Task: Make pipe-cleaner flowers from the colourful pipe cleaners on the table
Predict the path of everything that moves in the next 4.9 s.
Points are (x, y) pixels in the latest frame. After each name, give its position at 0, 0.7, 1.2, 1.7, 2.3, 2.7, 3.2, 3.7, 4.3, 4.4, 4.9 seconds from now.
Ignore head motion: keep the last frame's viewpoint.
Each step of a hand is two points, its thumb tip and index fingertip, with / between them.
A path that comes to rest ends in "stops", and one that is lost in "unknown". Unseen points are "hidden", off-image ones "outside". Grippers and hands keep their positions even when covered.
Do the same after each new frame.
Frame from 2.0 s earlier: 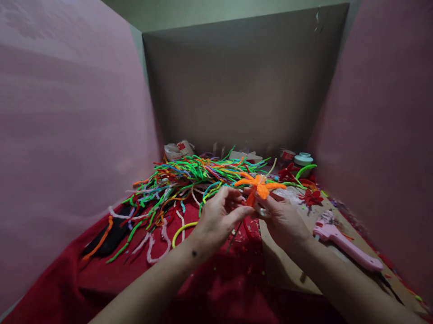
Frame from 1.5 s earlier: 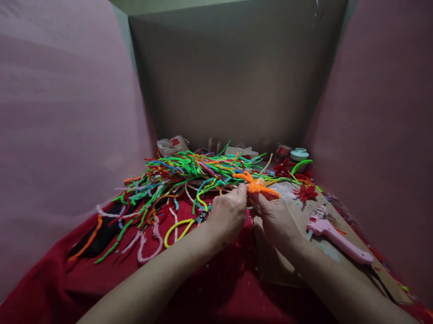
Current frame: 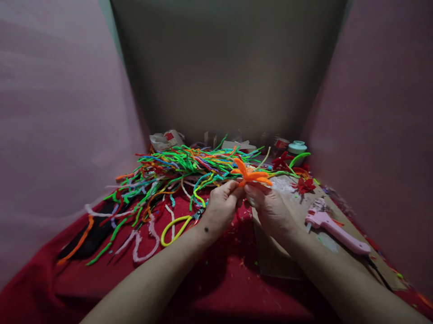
orange pipe-cleaner flower: (249, 178) (251, 180) (247, 187) (246, 184) (244, 185) (246, 185) (260, 187) (251, 185) (257, 185) (258, 185) (266, 177)
left hand: (247, 188)/(243, 200) (251, 191)/(250, 196) (245, 192)/(238, 204) (245, 191)/(242, 204) (238, 170)/(237, 185) (235, 173)/(235, 169) (259, 192)/(258, 187) (245, 191)/(238, 208) (254, 201)/(251, 160) (254, 202)/(251, 165) (239, 180)/(237, 173)
right hand: (247, 187)/(243, 185) (249, 187)/(246, 196) (245, 196)/(237, 190) (249, 193)/(242, 186) (248, 196)/(240, 188) (251, 194)/(243, 190) (248, 195)/(243, 199) (254, 193)/(246, 188) (257, 193)/(251, 182) (259, 192)/(252, 184) (260, 184)/(253, 177)

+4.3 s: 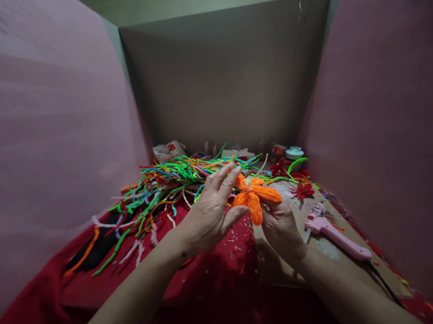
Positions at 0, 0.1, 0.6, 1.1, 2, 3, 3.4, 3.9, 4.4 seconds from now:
orange pipe-cleaner flower: (251, 193) (252, 192) (259, 185) (261, 184) (245, 187) (251, 191) (254, 190) (248, 195) (247, 196)
left hand: (248, 207)/(244, 169) (248, 209)/(245, 174) (234, 188)/(233, 182) (249, 199)/(251, 195) (243, 202)/(242, 197) (248, 198)/(246, 211) (250, 199)/(249, 201) (246, 201)/(243, 199) (246, 203)/(244, 201)
right hand: (252, 199)/(246, 190) (254, 199)/(247, 191) (254, 191)/(247, 185) (257, 188)/(250, 192) (244, 193)/(243, 196) (246, 197)/(241, 197) (249, 197)/(244, 194) (247, 203)/(242, 201) (246, 207)/(241, 203)

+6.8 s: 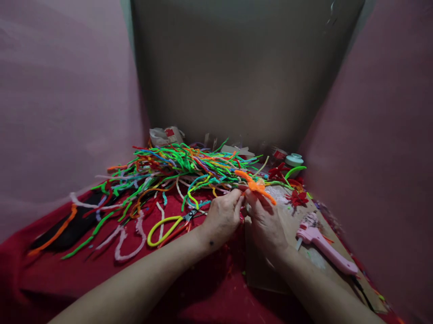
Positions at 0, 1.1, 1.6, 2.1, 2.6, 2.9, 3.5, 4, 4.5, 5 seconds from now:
right hand: (249, 193)/(243, 193) (249, 196)/(245, 193) (248, 196)/(245, 190) (248, 195)/(243, 195) (250, 196)/(244, 194) (246, 198)/(240, 194) (246, 197)/(237, 194) (247, 196)/(242, 201) (247, 197)/(244, 203) (248, 200)/(246, 206)

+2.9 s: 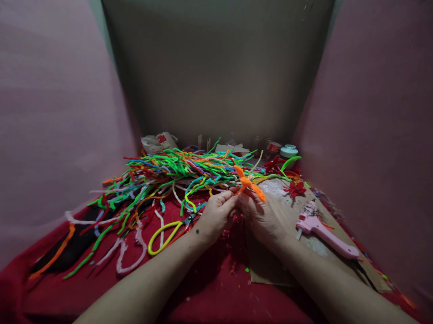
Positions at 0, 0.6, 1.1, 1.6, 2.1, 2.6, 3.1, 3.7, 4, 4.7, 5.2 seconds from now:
left hand: (245, 194)/(243, 205) (238, 193)/(239, 206) (242, 199)/(241, 208) (242, 201)/(240, 210) (243, 202)/(241, 211) (243, 206)/(241, 214) (241, 201)/(242, 214) (235, 197)/(237, 211) (239, 201)/(237, 212) (240, 196)/(239, 206) (240, 200)/(239, 206)
right hand: (241, 196)/(234, 193) (240, 195)/(232, 193) (242, 194)/(238, 199) (241, 195)/(240, 201) (243, 198)/(242, 204) (242, 198)/(241, 205) (242, 198)/(243, 207) (242, 199)/(239, 200) (244, 197)/(240, 198) (240, 198)/(235, 196) (245, 193)/(242, 204)

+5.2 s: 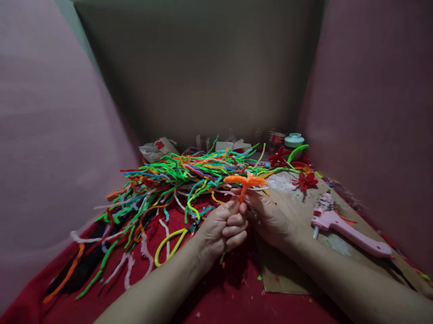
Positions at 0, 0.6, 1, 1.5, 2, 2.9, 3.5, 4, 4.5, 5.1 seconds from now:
right hand: (247, 196)/(246, 208) (246, 197)/(239, 196) (245, 201)/(240, 195) (248, 198)/(247, 198) (245, 199)/(238, 198) (248, 198)/(245, 197) (246, 200)/(242, 198) (248, 198)/(246, 199) (247, 199)/(246, 193) (247, 199)/(244, 197)

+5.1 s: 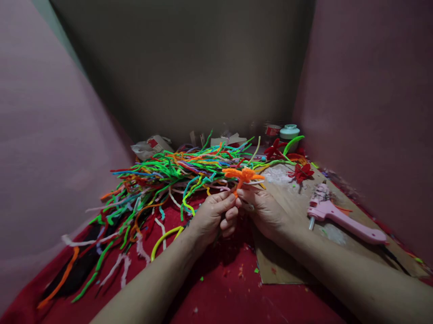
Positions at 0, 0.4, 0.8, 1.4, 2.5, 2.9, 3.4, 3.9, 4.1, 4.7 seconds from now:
left hand: (238, 196)/(239, 204) (240, 201)/(233, 213) (237, 194)/(237, 203) (238, 197)/(243, 207) (242, 203)/(241, 211) (240, 201)/(242, 210) (242, 201)/(241, 208) (243, 202)/(241, 208) (240, 199)/(239, 209) (237, 200)/(239, 205)

